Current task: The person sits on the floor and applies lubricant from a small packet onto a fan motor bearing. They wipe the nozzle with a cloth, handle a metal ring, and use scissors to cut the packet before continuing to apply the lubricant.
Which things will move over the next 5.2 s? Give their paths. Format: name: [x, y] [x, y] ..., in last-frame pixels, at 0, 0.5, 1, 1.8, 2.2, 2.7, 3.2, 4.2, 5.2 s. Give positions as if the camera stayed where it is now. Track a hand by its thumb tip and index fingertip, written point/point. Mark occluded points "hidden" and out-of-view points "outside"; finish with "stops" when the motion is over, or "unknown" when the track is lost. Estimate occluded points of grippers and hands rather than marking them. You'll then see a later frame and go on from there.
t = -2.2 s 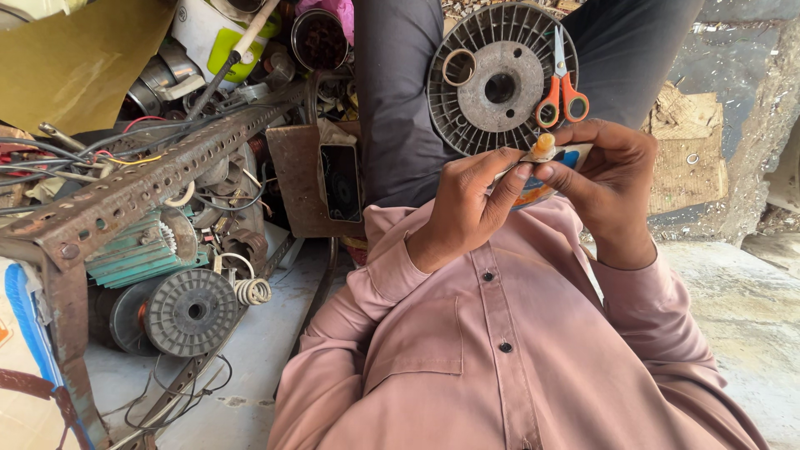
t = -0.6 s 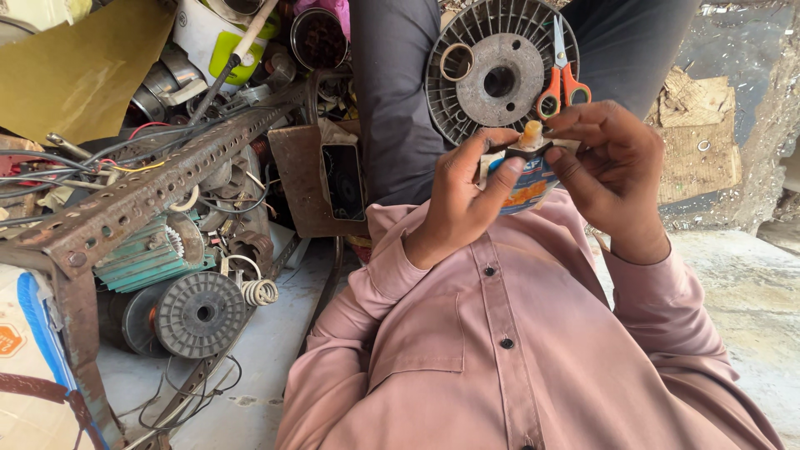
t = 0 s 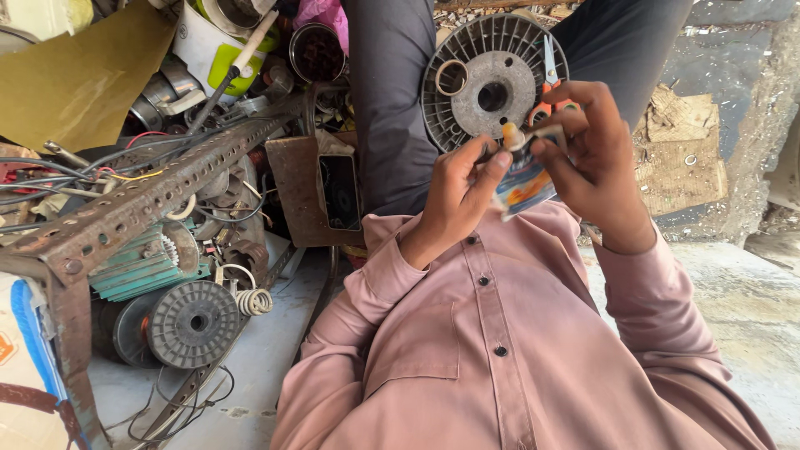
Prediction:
blue and white grease pouch: [525, 172] [503, 110] [501, 109] [505, 111] [509, 114] [501, 127] [500, 131] stops
left hand: [504, 155]/[497, 166] [478, 120]/[487, 129] [477, 117]/[487, 127] [476, 118]/[486, 121] [484, 124]/[487, 125] [488, 127]/[486, 119] [489, 129]/[487, 127] [486, 131]/[485, 129] [490, 141]/[488, 132]
right hand: [532, 143]/[553, 100] [490, 111]/[494, 96] [495, 120]/[490, 106] [494, 121]/[489, 103] [494, 107]/[507, 77] [498, 116]/[498, 108] [499, 126]/[496, 114] [500, 133]/[508, 124] [497, 137]/[499, 111]

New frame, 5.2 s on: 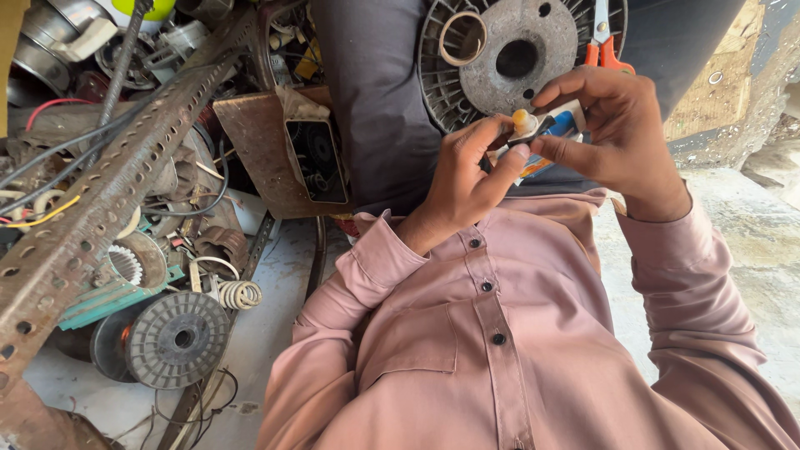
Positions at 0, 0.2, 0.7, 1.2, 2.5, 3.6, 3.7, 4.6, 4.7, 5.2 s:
blue and white grease pouch: [541, 143] [545, 139] [544, 139] [544, 138] [547, 136] [548, 133] [553, 124] [540, 121] stops
left hand: [525, 147]/[521, 130] [523, 138]/[523, 122] [521, 133]/[517, 128] [522, 133]/[516, 124] [525, 141]/[516, 146] [517, 128]/[514, 121] [526, 136]/[520, 117] [528, 138]/[521, 115] [528, 138]/[520, 119] [529, 141]/[523, 124]
right hand: [536, 144]/[540, 107] [535, 135]/[535, 102] [551, 113]/[542, 102] [539, 129]/[538, 99] [541, 133]/[545, 115] [543, 136]/[548, 118] [548, 129]/[556, 110] [533, 151]/[533, 128] stops

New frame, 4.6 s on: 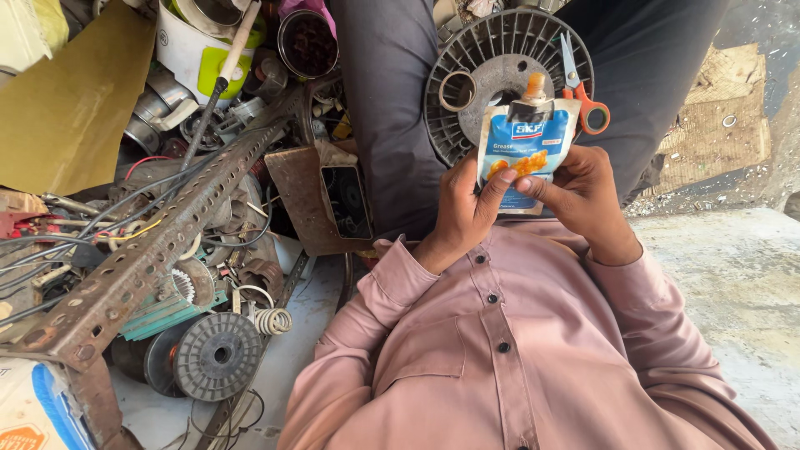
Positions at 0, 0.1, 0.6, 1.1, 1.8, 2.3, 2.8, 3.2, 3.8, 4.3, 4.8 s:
blue and white grease pouch: [522, 157] [521, 158] [525, 161] [525, 163] [524, 171] [528, 174] [524, 183] [526, 186] stops
left hand: [510, 171]/[505, 153] [510, 171]/[505, 156] [511, 173]/[508, 161] [511, 174]/[508, 161] [510, 175]/[510, 164] [513, 178]/[517, 163] [511, 174]/[513, 169] [515, 176]/[516, 169] stops
right hand: [521, 183]/[520, 164] [520, 184]/[519, 165] [520, 181]/[519, 166] [522, 173]/[521, 160] [521, 174]/[520, 164] [534, 166]/[532, 151] [525, 173]/[524, 164] stops

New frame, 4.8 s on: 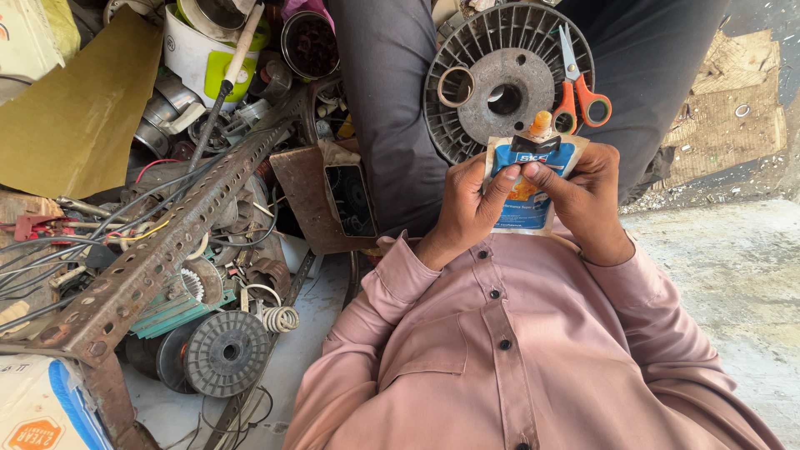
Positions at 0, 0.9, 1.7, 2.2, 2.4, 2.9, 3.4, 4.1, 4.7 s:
right hand: [526, 168]/[525, 159] [528, 168]/[527, 160] [528, 169]/[528, 156] [528, 170]/[528, 160] [528, 169]/[527, 159] [526, 168]/[526, 156] [533, 160]/[534, 141] [540, 157]/[535, 141] [536, 163]/[532, 147]

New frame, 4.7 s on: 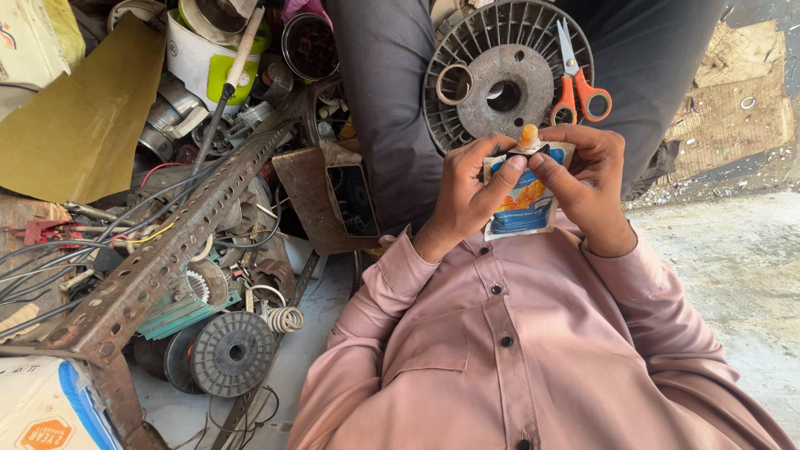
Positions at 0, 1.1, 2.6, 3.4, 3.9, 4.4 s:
blue and white grease pouch: [522, 189] [521, 187] [524, 199] [526, 204] [530, 203] [531, 199]
left hand: [521, 159]/[520, 150] [514, 162]/[513, 146] [514, 169]/[512, 164] stops
right hand: [535, 160]/[530, 144] [536, 155]/[532, 136] [544, 165]/[565, 126] [551, 159]/[568, 132] [557, 154]/[580, 128] [537, 173]/[560, 128]

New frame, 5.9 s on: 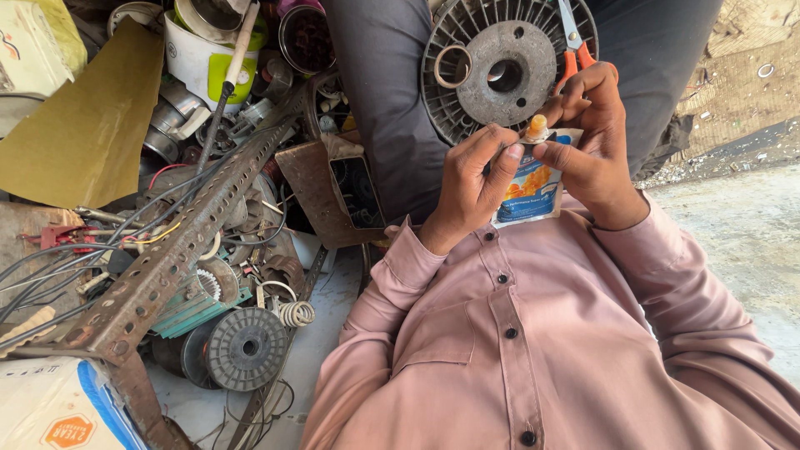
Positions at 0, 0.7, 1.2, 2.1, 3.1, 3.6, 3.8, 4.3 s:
blue and white grease pouch: [529, 177] [526, 179] [529, 181] [525, 174] [434, 157] [395, 130] [378, 114] [382, 121]
thin tape roll ring: [452, 66] [452, 66] [452, 66] [452, 66] [421, 54] hidden hidden hidden
orange-handled scissors: [576, 51] [576, 51] [576, 51] [576, 51] [576, 51] [576, 51] [576, 51] outside
left hand: [514, 144]/[514, 147] [520, 148]/[511, 142] [520, 149]/[513, 143] [507, 147]/[508, 142] [383, 153]/[383, 128] [340, 98]/[353, 81] [324, 79]/[340, 75] [328, 79]/[339, 66]
right hand: [532, 149]/[572, 103] [536, 143]/[567, 95] [529, 153]/[568, 93] [536, 148]/[564, 89] [454, 74]/[429, 50] outside outside outside

